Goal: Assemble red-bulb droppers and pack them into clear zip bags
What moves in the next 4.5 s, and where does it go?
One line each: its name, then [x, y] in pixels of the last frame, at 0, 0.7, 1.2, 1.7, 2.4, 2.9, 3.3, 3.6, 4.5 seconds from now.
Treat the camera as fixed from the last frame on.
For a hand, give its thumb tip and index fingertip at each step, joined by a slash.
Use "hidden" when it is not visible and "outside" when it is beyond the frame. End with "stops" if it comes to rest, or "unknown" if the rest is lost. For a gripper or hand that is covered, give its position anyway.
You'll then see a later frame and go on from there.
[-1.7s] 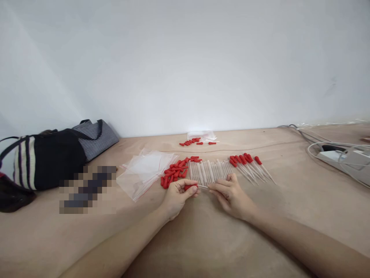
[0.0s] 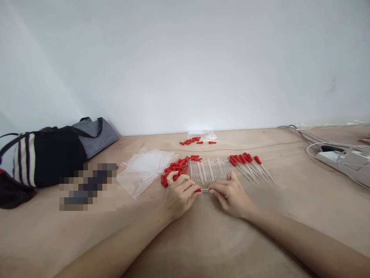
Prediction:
red rubber bulb: [197, 190] [233, 161] hidden hidden hidden hidden hidden hidden hidden
clear glass dropper tube: [207, 190] [240, 168] hidden hidden hidden hidden hidden hidden hidden
red rubber bulb: hidden hidden [179, 176] [195, 184] [197, 197] [197, 192] [197, 192] [198, 195] [198, 197]
clear glass dropper tube: hidden hidden hidden [229, 168] [211, 198] stops
left hand: [200, 191]/[202, 192] [185, 180]/[185, 175] [183, 174]/[183, 175] [189, 185]/[191, 185] [201, 197]/[204, 197] [200, 193]/[202, 194] [201, 193]/[202, 194] [201, 194]/[202, 196] [204, 198]/[206, 197]
right hand: [213, 190]/[209, 195] [243, 167]/[245, 174] [232, 168]/[236, 174] [230, 169]/[234, 177] [216, 198]/[214, 200] [216, 194]/[217, 199] [217, 196]/[210, 196] [218, 198]/[211, 199] [220, 199]/[211, 200]

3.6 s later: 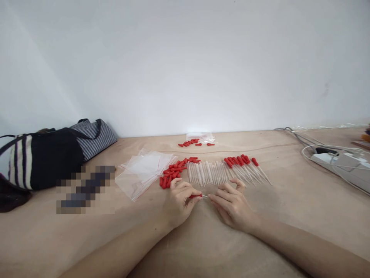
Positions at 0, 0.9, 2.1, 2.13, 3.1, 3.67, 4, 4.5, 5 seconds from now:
red rubber bulb: [196, 196] [197, 198] [197, 197] [197, 197] [236, 159] hidden hidden hidden hidden
clear glass dropper tube: [207, 197] [208, 197] [207, 197] [207, 197] [243, 167] hidden hidden hidden hidden
red rubber bulb: hidden hidden hidden hidden hidden hidden hidden [193, 176] [197, 198]
clear glass dropper tube: hidden hidden hidden hidden hidden hidden hidden [229, 164] [211, 197]
left hand: [199, 196]/[200, 198] [202, 199]/[204, 198] [204, 198]/[204, 198] [204, 198]/[204, 198] [185, 184]/[186, 176] [183, 175]/[186, 169] [183, 164]/[180, 164] [192, 178]/[192, 178] [198, 198]/[203, 198]
right hand: [216, 200]/[209, 200] [218, 200]/[209, 202] [212, 199]/[208, 201] [212, 199]/[208, 202] [242, 164]/[241, 169] [232, 169]/[235, 173] [232, 167]/[236, 171] [236, 168]/[235, 171] [223, 199]/[213, 197]

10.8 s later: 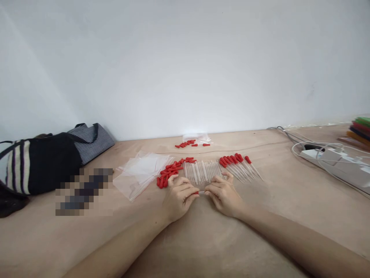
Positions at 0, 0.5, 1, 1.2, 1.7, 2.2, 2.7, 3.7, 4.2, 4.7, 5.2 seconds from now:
red rubber bulb: [196, 193] [229, 155] hidden hidden hidden hidden hidden hidden hidden hidden hidden
clear glass dropper tube: [203, 193] [237, 163] hidden hidden hidden hidden hidden hidden hidden hidden hidden
clear glass dropper tube: hidden hidden hidden hidden hidden [222, 171] [212, 192] [204, 185] [205, 188] stops
left hand: [199, 193]/[200, 194] [185, 180]/[182, 168] [177, 175]/[178, 171] [175, 169]/[176, 167] [177, 163]/[174, 171] [192, 188]/[191, 188] [196, 192]/[198, 192] [196, 187]/[197, 187] [197, 187]/[198, 189] [200, 190]/[199, 191] [200, 190]/[199, 191]
right hand: [207, 190]/[206, 195] [234, 160]/[236, 168] [232, 163]/[232, 166] [224, 165]/[227, 171] [225, 167]/[225, 171] [224, 166]/[224, 168] [220, 191]/[222, 194] [209, 186]/[204, 188] [209, 188]/[205, 190] [208, 187]/[204, 189] [208, 188]/[206, 191]

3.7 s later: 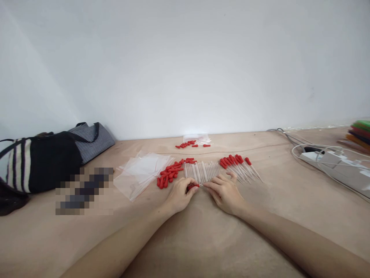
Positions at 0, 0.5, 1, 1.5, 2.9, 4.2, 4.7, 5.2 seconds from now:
red rubber bulb: [193, 185] [193, 187] [194, 189] [194, 191] [231, 159] hidden hidden hidden
clear glass dropper tube: [205, 186] [205, 189] [205, 189] [205, 190] [238, 167] hidden hidden hidden
red rubber bulb: hidden hidden hidden hidden [174, 175] [193, 188] stops
clear glass dropper tube: hidden hidden hidden hidden hidden [210, 181] [205, 188] [203, 188]
left hand: [196, 188]/[197, 188] [197, 188]/[198, 189] [200, 191]/[199, 191] [201, 191]/[199, 192] [178, 173]/[179, 171] [195, 190]/[196, 188] [195, 189]/[197, 188] [197, 189]/[197, 191]
right hand: [210, 187]/[204, 189] [209, 189]/[205, 191] [209, 188]/[204, 190] [209, 189]/[206, 192] [234, 168]/[236, 170] [217, 183]/[212, 184] [210, 190]/[205, 189] [214, 190]/[204, 190]

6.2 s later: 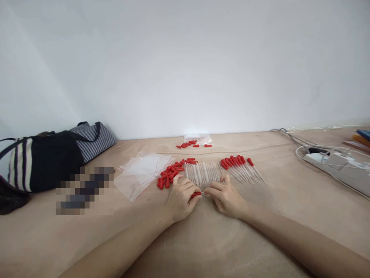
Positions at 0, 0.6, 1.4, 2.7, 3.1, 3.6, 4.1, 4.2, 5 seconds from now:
red rubber bulb: [196, 194] [203, 173] [224, 164] hidden hidden hidden hidden hidden hidden
clear glass dropper tube: [205, 193] [215, 176] [231, 172] hidden hidden hidden hidden hidden hidden
red rubber bulb: hidden hidden hidden hidden [178, 162] [194, 186] [193, 187] [194, 188] [194, 193]
clear glass dropper tube: hidden hidden hidden [220, 169] [223, 168] [211, 181] [205, 188] [205, 189] [206, 193]
left hand: [200, 195]/[200, 196] [193, 185]/[192, 175] [177, 176]/[177, 174] [179, 164]/[179, 165] [179, 161]/[179, 164] [195, 189]/[197, 187] [197, 189]/[198, 189] [197, 189]/[198, 190] [200, 195]/[200, 196]
right hand: [213, 193]/[204, 195] [220, 178]/[220, 181] [232, 170]/[238, 176] [224, 169]/[224, 173] [232, 172]/[229, 174] [220, 186]/[212, 185] [212, 191]/[210, 195] stops

